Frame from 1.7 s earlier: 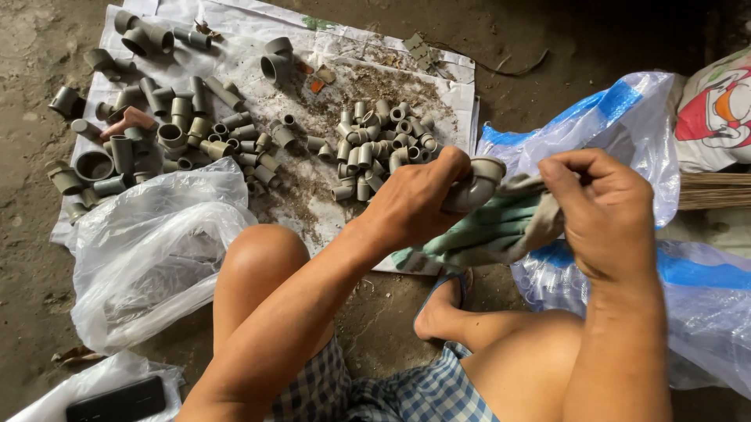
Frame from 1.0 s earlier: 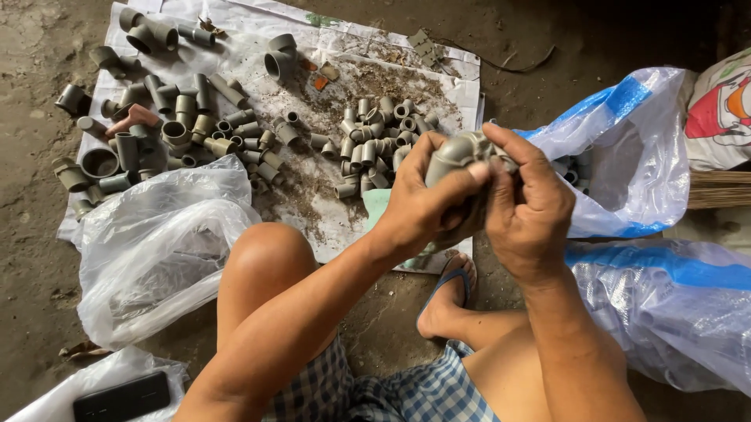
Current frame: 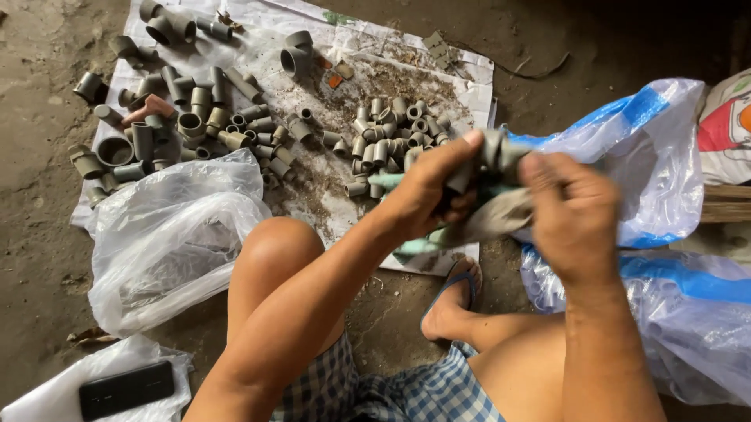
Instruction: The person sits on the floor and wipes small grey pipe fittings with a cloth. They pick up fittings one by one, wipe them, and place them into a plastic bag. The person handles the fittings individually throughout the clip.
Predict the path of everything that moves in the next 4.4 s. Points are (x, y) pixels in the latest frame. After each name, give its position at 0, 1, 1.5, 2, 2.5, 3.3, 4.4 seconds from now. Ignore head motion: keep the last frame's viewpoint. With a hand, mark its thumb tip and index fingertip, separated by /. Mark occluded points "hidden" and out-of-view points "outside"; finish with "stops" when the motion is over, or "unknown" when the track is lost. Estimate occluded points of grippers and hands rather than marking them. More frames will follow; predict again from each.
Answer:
green and beige cloth: (490, 211) (478, 243) (475, 233) (434, 247) (439, 244) (491, 204) (464, 254)
grey elbow pipe fitting: (479, 158) (487, 186) (455, 145) (475, 147) (457, 197) (449, 144) (484, 180)
left hand: (478, 135)/(473, 181) (506, 172)/(476, 198) (452, 119)/(465, 157) (461, 129)/(472, 169) (449, 127)/(455, 163) (487, 156)/(454, 125) (475, 176)/(485, 161)
right hand: (524, 163)/(517, 158) (482, 221)/(480, 199) (503, 177)/(502, 169) (465, 193)/(505, 119) (466, 241)/(475, 136) (561, 155)/(562, 118) (480, 219)/(512, 134)

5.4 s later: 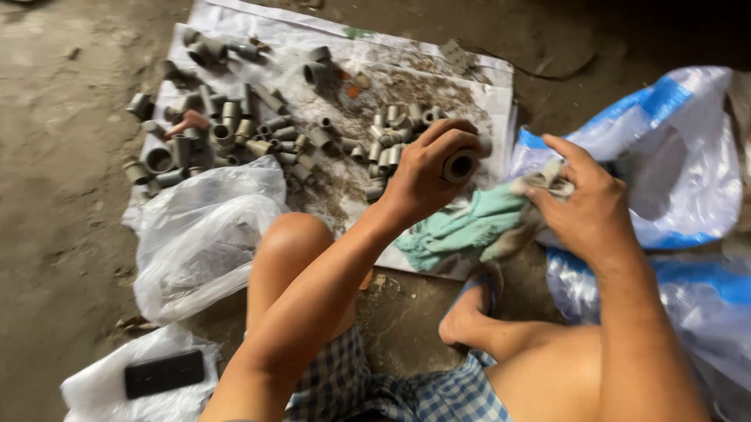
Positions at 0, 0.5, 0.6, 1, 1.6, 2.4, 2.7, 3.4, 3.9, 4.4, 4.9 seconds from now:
green and beige cloth: (483, 220) (493, 216) (494, 215) (500, 212) (507, 222) (507, 217) (539, 177) (507, 147) (389, 176) (435, 175) (478, 146)
grey elbow pipe fitting: (459, 165) (218, 294) (211, 280) hidden hidden hidden hidden hidden hidden hidden hidden
grey elbow pipe fitting: hidden hidden hidden hidden hidden (399, 149) (465, 125) (462, 129) hidden hidden hidden
left hand: (475, 161)/(479, 146) (225, 294)/(226, 297) (220, 281)/(213, 284) (234, 237)/(233, 246) (392, 160)/(377, 162) (395, 148)/(395, 154) (458, 126)/(460, 122) (447, 105)/(454, 121) (433, 116)/(444, 118) (422, 118)/(430, 128) (466, 156)/(463, 136)

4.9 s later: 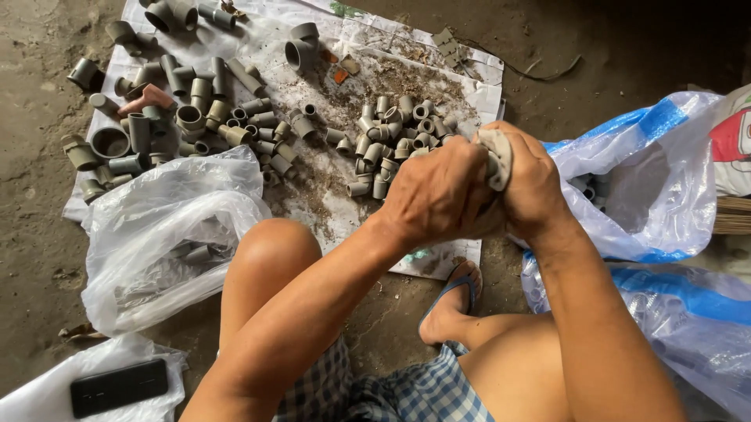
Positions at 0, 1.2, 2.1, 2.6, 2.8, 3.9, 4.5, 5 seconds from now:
green and beige cloth: (495, 170) (516, 199) (476, 179) (466, 182) (473, 186) (425, 219) (448, 205) (532, 188)
grey elbow pipe fitting: hidden (450, 149) (475, 155) (479, 111) (501, 120) hidden hidden (465, 109)
left hand: (489, 187)/(487, 162) (424, 137)/(435, 146) (459, 129)/(467, 154) (469, 123)/(487, 116) (454, 112)/(460, 99) (452, 90)/(457, 115) (465, 54)/(451, 81) (454, 45)/(452, 75)
right hand: (498, 135)/(472, 153) (579, 122)/(575, 112) (515, 118)/(496, 128) (478, 138)/(502, 97) (523, 130)/(505, 108) (465, 118)/(455, 134) (502, 89)/(486, 72) (653, 110)/(599, 118)

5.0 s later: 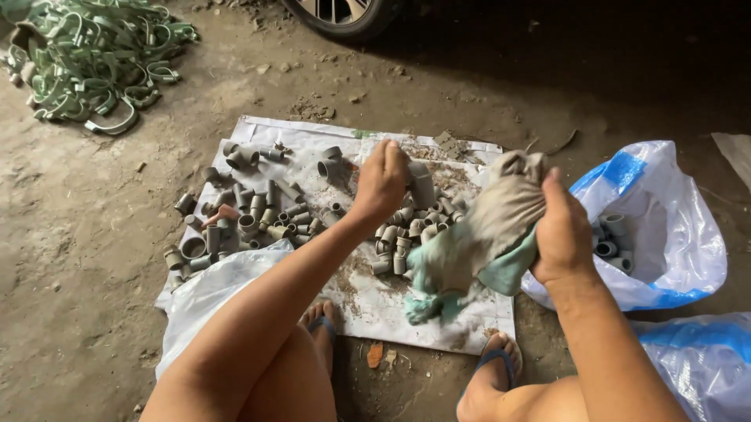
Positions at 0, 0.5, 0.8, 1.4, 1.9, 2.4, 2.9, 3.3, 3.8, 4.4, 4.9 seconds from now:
green and beige cloth: (483, 234) (413, 276) (417, 264) (458, 277) (479, 254) (468, 262) (479, 268) (473, 258) (451, 256) (448, 262) (461, 259)
grey elbow pipe fitting: (420, 184) (424, 186) (427, 188) (435, 191) (463, 192) (464, 187) (462, 191) (453, 190) (461, 176) (462, 174) (455, 210)
left hand: (397, 145)/(407, 163) (426, 151)/(431, 154) (427, 163)/(435, 164) (421, 163)/(425, 150) (439, 166)/(453, 158) (468, 215)/(462, 190) (460, 213)/(459, 187) (454, 199)/(449, 179) (462, 173)/(447, 169) (462, 182)/(446, 171) (439, 174)/(450, 195)
right hand: (543, 161)/(525, 174) (468, 185)/(462, 183) (448, 190)/(433, 171) (497, 182)/(468, 209) (529, 171)/(507, 166) (475, 199)/(474, 191) (507, 187)/(506, 183) (491, 194)/(491, 185) (481, 184)/(486, 184) (491, 183)/(494, 185) (470, 197)/(462, 199)

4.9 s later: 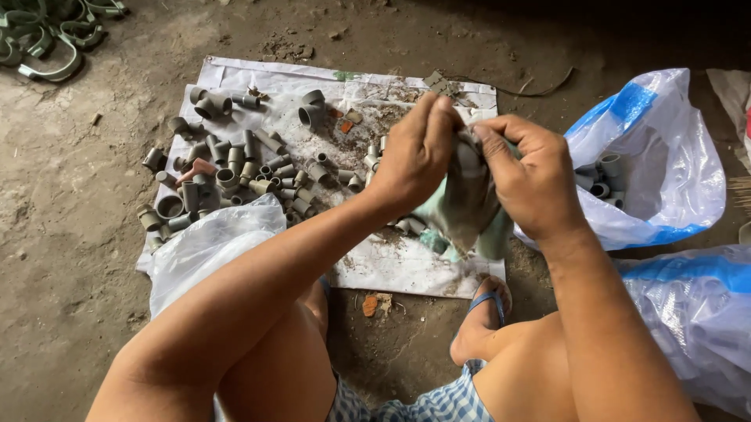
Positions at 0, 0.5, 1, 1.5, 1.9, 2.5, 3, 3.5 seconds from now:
green and beige cloth: (467, 202) (461, 227) (415, 208) (425, 201) (433, 205) (481, 194) (474, 200) (433, 220)
grey elbow pipe fitting: (462, 147) (431, 123) (401, 108) (428, 128) (427, 119) (425, 105) (452, 124) (464, 160)
left hand: (445, 103)/(455, 130) (399, 64)/(414, 76) (369, 103)/(379, 104) (414, 125)/(430, 130) (436, 117)/(448, 139) (400, 98)/(421, 113) (428, 110)/(439, 130) (450, 130)/(438, 166)
right hand: (478, 131)/(469, 134) (483, 137)/(483, 139) (442, 189)/(431, 156) (440, 154)/(454, 105) (448, 144)/(450, 131) (538, 115)/(540, 111) (518, 120)/(527, 71) (455, 184)/(468, 98)

